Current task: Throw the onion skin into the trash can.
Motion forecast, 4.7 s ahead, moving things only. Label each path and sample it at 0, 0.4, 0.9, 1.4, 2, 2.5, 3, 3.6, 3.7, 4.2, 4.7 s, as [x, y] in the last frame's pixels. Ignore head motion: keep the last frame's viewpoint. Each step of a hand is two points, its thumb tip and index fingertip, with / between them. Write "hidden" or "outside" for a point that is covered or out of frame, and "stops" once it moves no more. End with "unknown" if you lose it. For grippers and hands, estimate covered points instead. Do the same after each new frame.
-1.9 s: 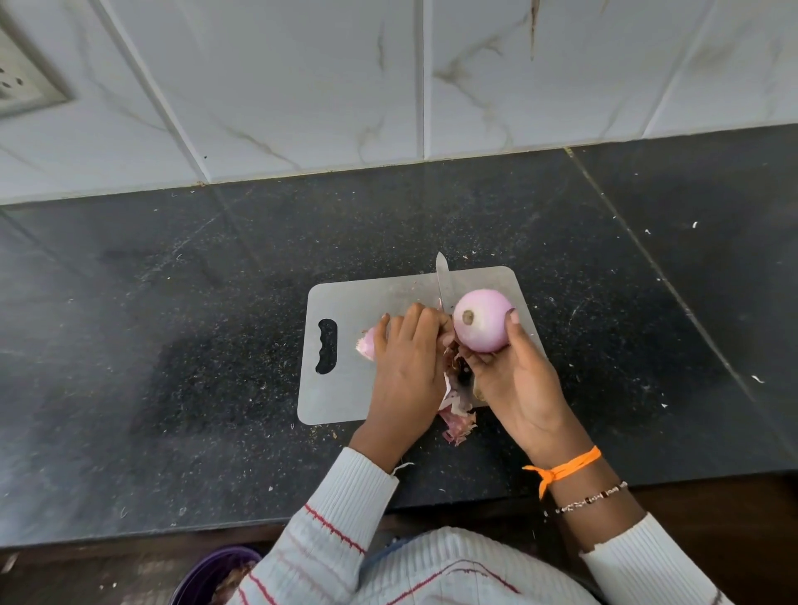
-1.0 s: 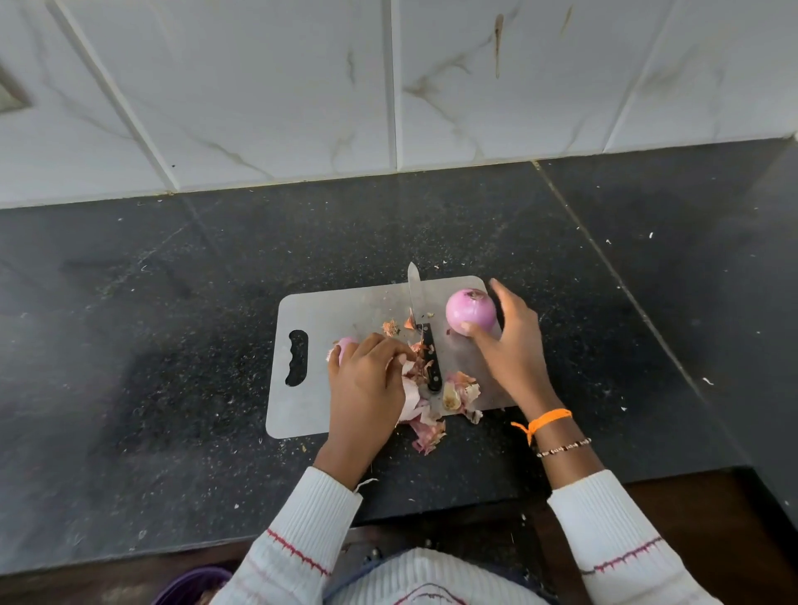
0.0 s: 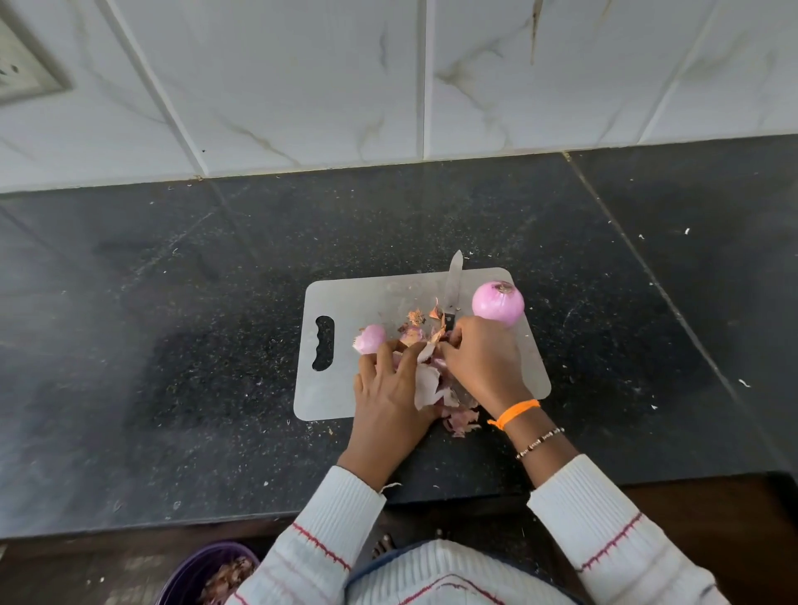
black-handled knife: [449, 317] [441, 322] [444, 320] [458, 323] [445, 344] [461, 342] [448, 329] stops
bunch of large onion skins: [430, 378] [420, 370] [427, 366] [431, 370] [426, 370] [419, 369] [411, 354] [410, 366] [410, 365] [408, 356] [303, 394]
left hand: [451, 402]/[423, 336] [410, 388]/[399, 336] [406, 400]/[404, 344] [427, 401]/[416, 342] [436, 401]/[411, 327] [404, 410]/[376, 319] [403, 380]/[370, 303] [397, 370]/[405, 346] [394, 364]/[406, 343] [402, 357]/[398, 341] [257, 420]/[251, 406]
right hand: [443, 338]/[452, 340] [423, 346]/[452, 344] [427, 339]/[448, 350] [464, 344]/[465, 339] [461, 365]/[451, 334] [441, 433]/[453, 365] [439, 364]/[439, 303] [407, 351]/[399, 322] [405, 352]/[398, 325] [412, 348]/[411, 332] [279, 398]/[268, 387]

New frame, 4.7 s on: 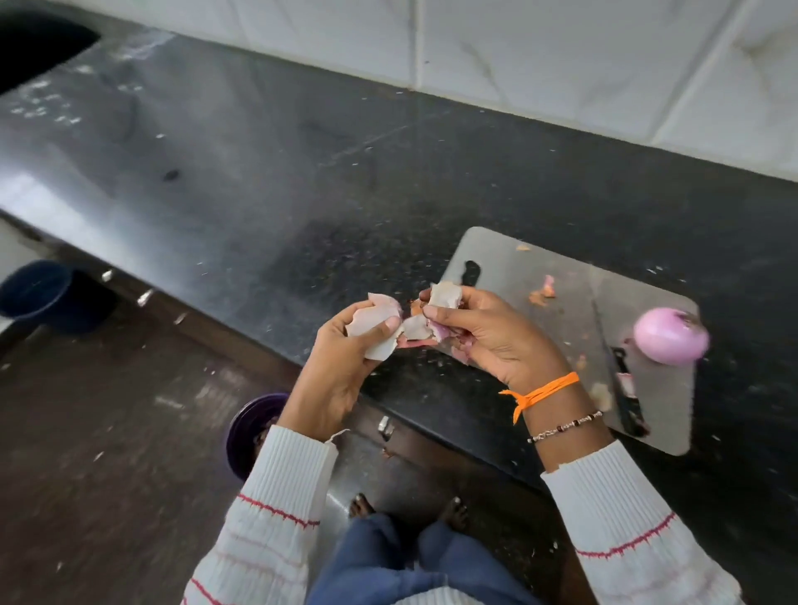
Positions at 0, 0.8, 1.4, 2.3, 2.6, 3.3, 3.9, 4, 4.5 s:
bunch of large onion skins: [414, 322] [254, 431] [302, 441] [278, 437] stops
small onion skin scraps: [544, 292] [544, 292] [544, 292] [544, 292] [544, 292] [544, 292] [539, 313] [537, 309] [514, 320]
left hand: [398, 321]/[398, 308] [153, 432]/[153, 423] [236, 442]/[241, 436] [209, 377]/[217, 366] [345, 347]/[358, 342] [496, 368]/[515, 342] [505, 345]/[509, 304] [504, 342]/[508, 301] [489, 324]/[495, 284]
right hand: [423, 313]/[419, 299] [167, 423]/[161, 415] [249, 439]/[250, 430] [233, 373]/[214, 369] [385, 346]/[368, 340] [565, 416]/[601, 401] [543, 351]/[580, 335] [528, 336]/[557, 316] [531, 319]/[516, 306]

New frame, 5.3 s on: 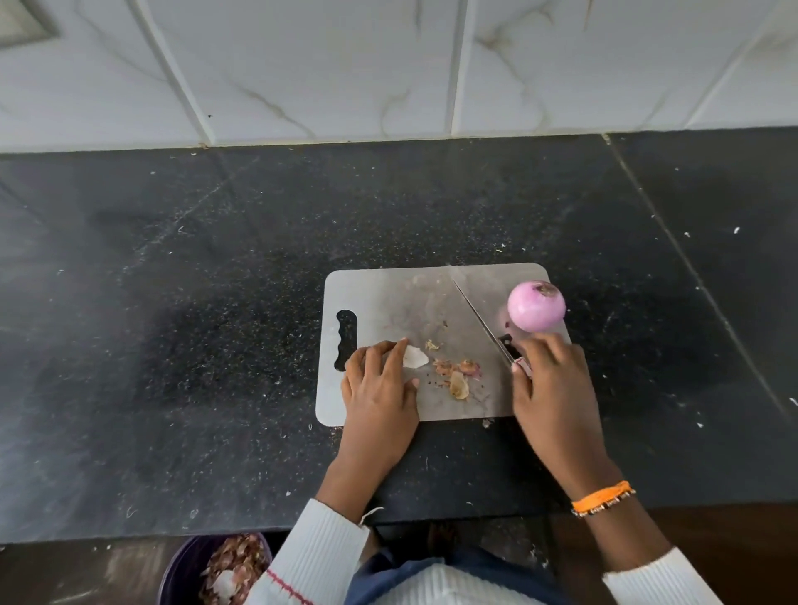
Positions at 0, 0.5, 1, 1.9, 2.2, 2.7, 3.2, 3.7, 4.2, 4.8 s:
black-handled knife: [501, 341] [521, 348] [491, 331] [474, 332] stops
small onion skin scraps: [449, 371] [449, 371] [449, 371] [449, 371] [449, 371] [449, 371] [449, 371] [449, 371] [446, 371] [420, 352]
left hand: [409, 372]/[401, 329] [447, 383]/[427, 330] [437, 385]/[414, 330] [436, 382]/[418, 330] [431, 380]/[415, 329] [438, 378]/[423, 325] [412, 375]/[414, 328] [403, 372]/[412, 327] [402, 379]/[420, 348] [380, 367]/[405, 346]
right hand: [516, 369]/[515, 343] [529, 395]/[535, 378] [507, 363]/[508, 346] [520, 339]/[520, 337] [540, 334]/[543, 331] [528, 372]/[523, 367] [474, 370]/[472, 360] [480, 413]/[489, 401] [454, 370]/[455, 351] [427, 390]/[422, 364]

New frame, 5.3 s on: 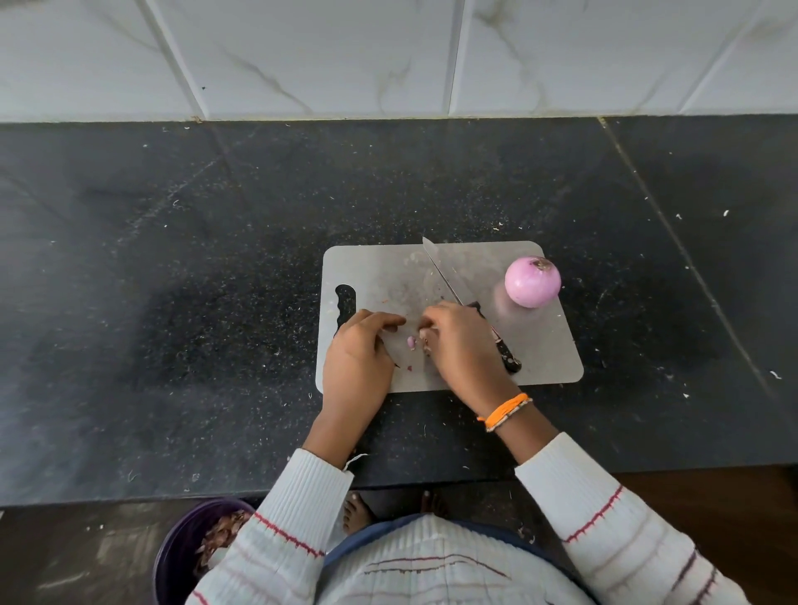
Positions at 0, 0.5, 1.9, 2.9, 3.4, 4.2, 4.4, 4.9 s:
small onion skin scraps: [421, 338] [411, 339] [430, 351] [383, 384] outside [191, 580] [182, 586] hidden
left hand: [369, 339]/[399, 319] [357, 345]/[388, 322] [410, 363]/[407, 356] [321, 389]/[335, 403] outside outside [167, 604]/outside [115, 601]/[115, 587]
right hand: [427, 331]/[421, 338] [410, 340]/[410, 337] [438, 338]/[424, 337] [378, 375]/[373, 373] outside [195, 568]/[190, 571] [190, 573]/[182, 572] [134, 575]/[110, 587]

